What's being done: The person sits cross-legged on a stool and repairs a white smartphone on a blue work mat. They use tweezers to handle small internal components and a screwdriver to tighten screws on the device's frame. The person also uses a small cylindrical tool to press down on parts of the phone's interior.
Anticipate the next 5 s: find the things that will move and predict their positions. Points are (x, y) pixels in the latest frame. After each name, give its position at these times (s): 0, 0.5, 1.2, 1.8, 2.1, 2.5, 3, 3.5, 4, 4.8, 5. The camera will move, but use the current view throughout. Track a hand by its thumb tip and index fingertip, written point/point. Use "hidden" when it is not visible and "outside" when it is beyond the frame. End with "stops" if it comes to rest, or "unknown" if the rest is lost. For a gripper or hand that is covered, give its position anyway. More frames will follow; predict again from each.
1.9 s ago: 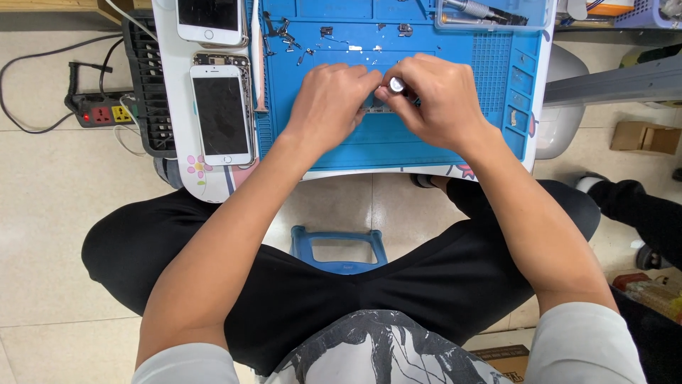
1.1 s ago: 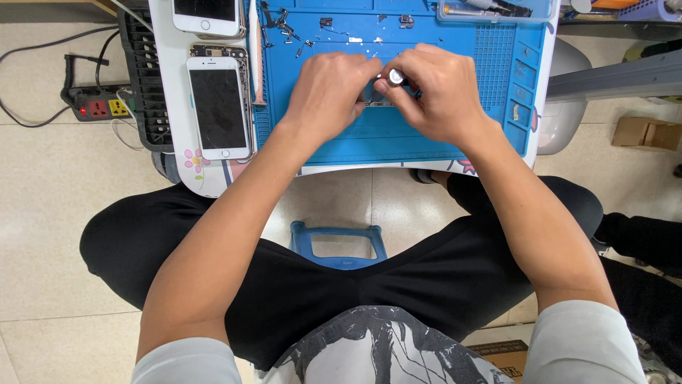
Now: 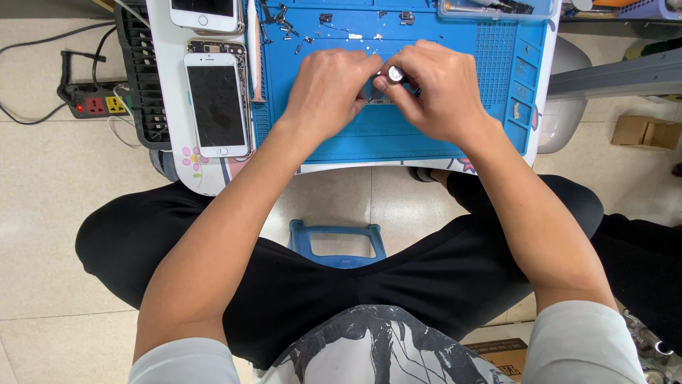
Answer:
silver phone housing: (374, 93) (371, 90) (370, 87) (367, 88) (370, 86) (366, 85) (367, 86) (382, 85) (387, 84) stops
silver precision screwdriver: (395, 75) (384, 70) hidden hidden hidden hidden hidden (435, 77) (384, 113) (376, 107) (375, 107)
left hand: (353, 90)/(363, 82) (352, 92)/(357, 84) (355, 88)/(354, 73) (354, 88)/(352, 75) (355, 89)/(351, 76) (357, 94)/(349, 78) (355, 94)/(350, 83) (346, 91)/(358, 72) (348, 91)/(357, 69) (336, 86)/(352, 79) (336, 88)/(352, 77)
right hand: (383, 73)/(392, 79) (380, 68)/(375, 64) (374, 65)/(370, 60) (369, 68)/(369, 57) (373, 60)/(374, 52) (378, 65)/(372, 55) (375, 65)/(366, 54) (412, 69)/(411, 66) (377, 113)/(374, 102) stops

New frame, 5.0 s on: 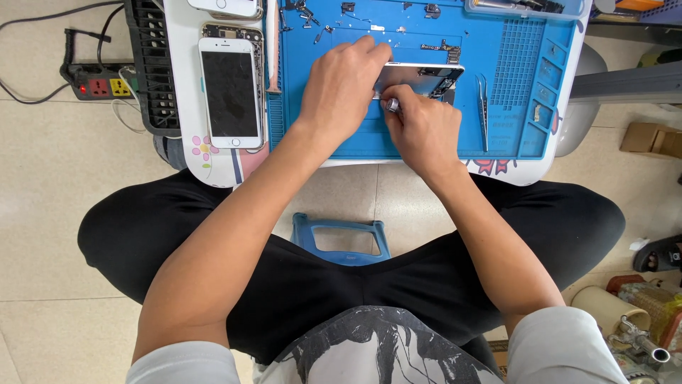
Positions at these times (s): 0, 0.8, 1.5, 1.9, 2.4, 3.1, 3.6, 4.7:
silver phone housing: (407, 80) (405, 86) (406, 96) (393, 97) (387, 101) stops
silver precision screwdriver: (392, 103) (431, 109) (443, 95) (439, 75) (448, 82) (617, 326) (584, 244) (567, 227)
left hand: (353, 83)/(371, 72) (357, 81)/(372, 78) (379, 103)/(389, 81) (329, 188)/(302, 157) (247, 259)/(156, 255) (255, 259)/(169, 251) (225, 233)/(122, 232) (198, 205)/(225, 193)
right hand: (396, 106)/(391, 98) (418, 96)/(412, 89) (447, 102)/(445, 93) (441, 80)/(444, 77) (444, 82)/(433, 67) (617, 339)/(648, 321) (547, 239)/(563, 232) (512, 231)/(551, 207)

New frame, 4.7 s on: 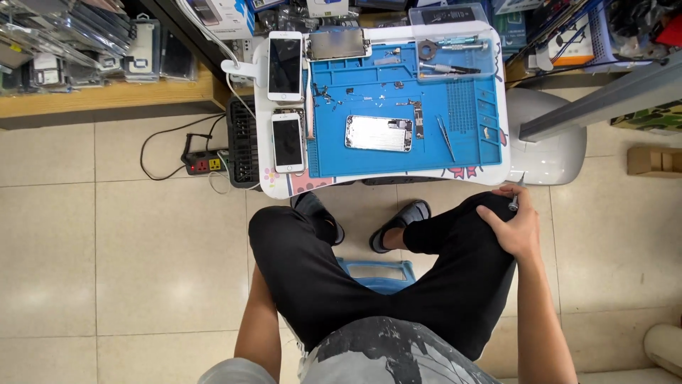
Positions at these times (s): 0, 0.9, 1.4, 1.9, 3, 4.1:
silver precision screwdriver: (515, 199) (551, 227) (571, 242) (540, 208) stops
left hand: (268, 199)/(282, 198) (247, 241)/(249, 224) (295, 229)/(250, 216) (287, 233)/(247, 221) (274, 231)/(232, 221) (286, 226)/(264, 213)
right hand: (477, 209)/(502, 189) (512, 234)/(505, 231) (565, 232)/(564, 230) (530, 199)/(528, 196) (511, 207)/(528, 197) (518, 211)/(529, 202)

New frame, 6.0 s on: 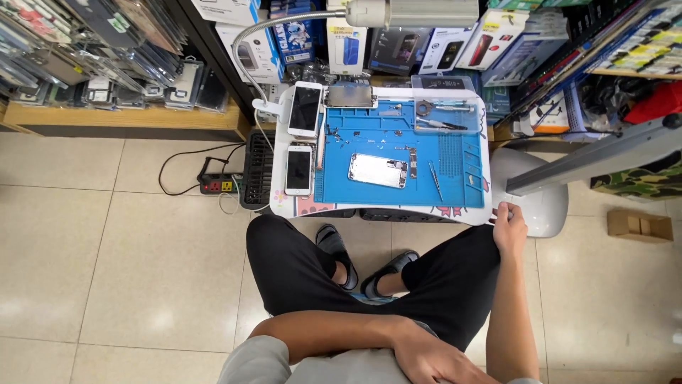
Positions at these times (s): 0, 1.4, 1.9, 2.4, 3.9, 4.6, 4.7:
left hand: outside (381, 283)/(376, 273) (382, 275)/(381, 264) (270, 182)/(269, 177) (282, 148)/(271, 150) (311, 178)/(298, 162) (311, 178)/(299, 163)
right hand: (504, 206)/(500, 206) (507, 208)/(509, 203) (509, 207)/(507, 206) (501, 181)/(502, 179) (490, 177)/(485, 183) stops

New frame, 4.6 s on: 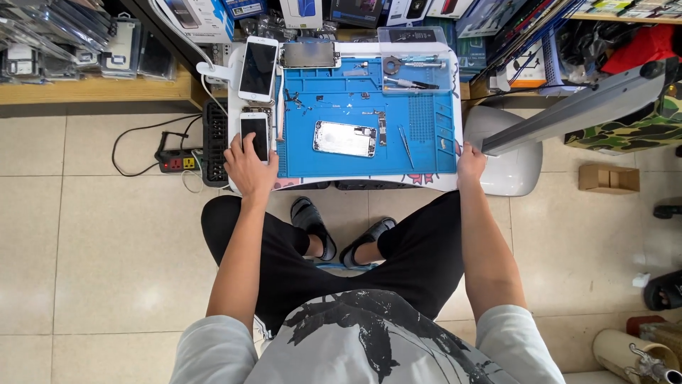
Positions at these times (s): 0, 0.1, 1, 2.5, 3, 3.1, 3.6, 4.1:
left hand: (270, 153)/(253, 135) (271, 153)/(255, 137) (259, 152)/(224, 130) (232, 167)/(223, 163) (230, 169)/(221, 164) (231, 169)/(224, 165) (240, 174)/(231, 175) (241, 194)/(232, 186)
right hand: (463, 142)/(458, 146) (463, 142)/(459, 146) (477, 148)/(471, 148) (468, 191)/(464, 187) stops

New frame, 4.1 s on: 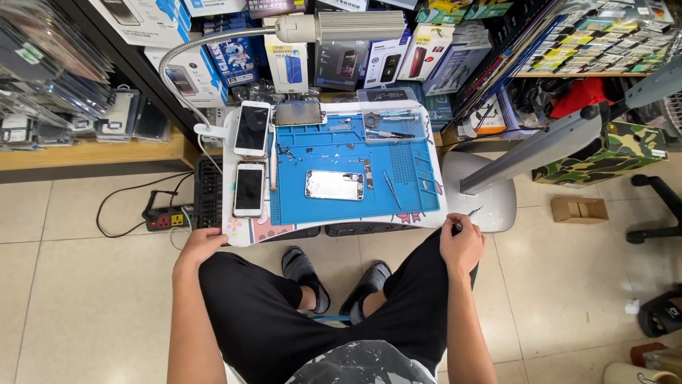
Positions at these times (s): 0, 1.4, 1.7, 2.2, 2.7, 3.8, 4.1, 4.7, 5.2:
silver precision screwdriver: (461, 223) (474, 195) (479, 180) (440, 176) (398, 120) (389, 125) stops
metal tweezers: (391, 189) (391, 189) (391, 189) (391, 189) (391, 189) (385, 181) (387, 152) (389, 139) (382, 151)
left hand: (233, 240)/(223, 234) (273, 227)/(271, 215) (281, 205)/(281, 199) (309, 191)/(310, 179) (324, 195)/(328, 170) (322, 197)/(328, 172) (319, 194)/(324, 175) (321, 180)/(317, 174) (318, 181)/(318, 175)
right hand: (449, 223)/(450, 220) (492, 191)/(470, 189) (486, 173)/(470, 174) (441, 172)/(439, 169) (398, 123)/(396, 115) (388, 187)/(397, 189) (390, 162)/(393, 161) (384, 140)/(382, 136) (374, 155)/(377, 154)

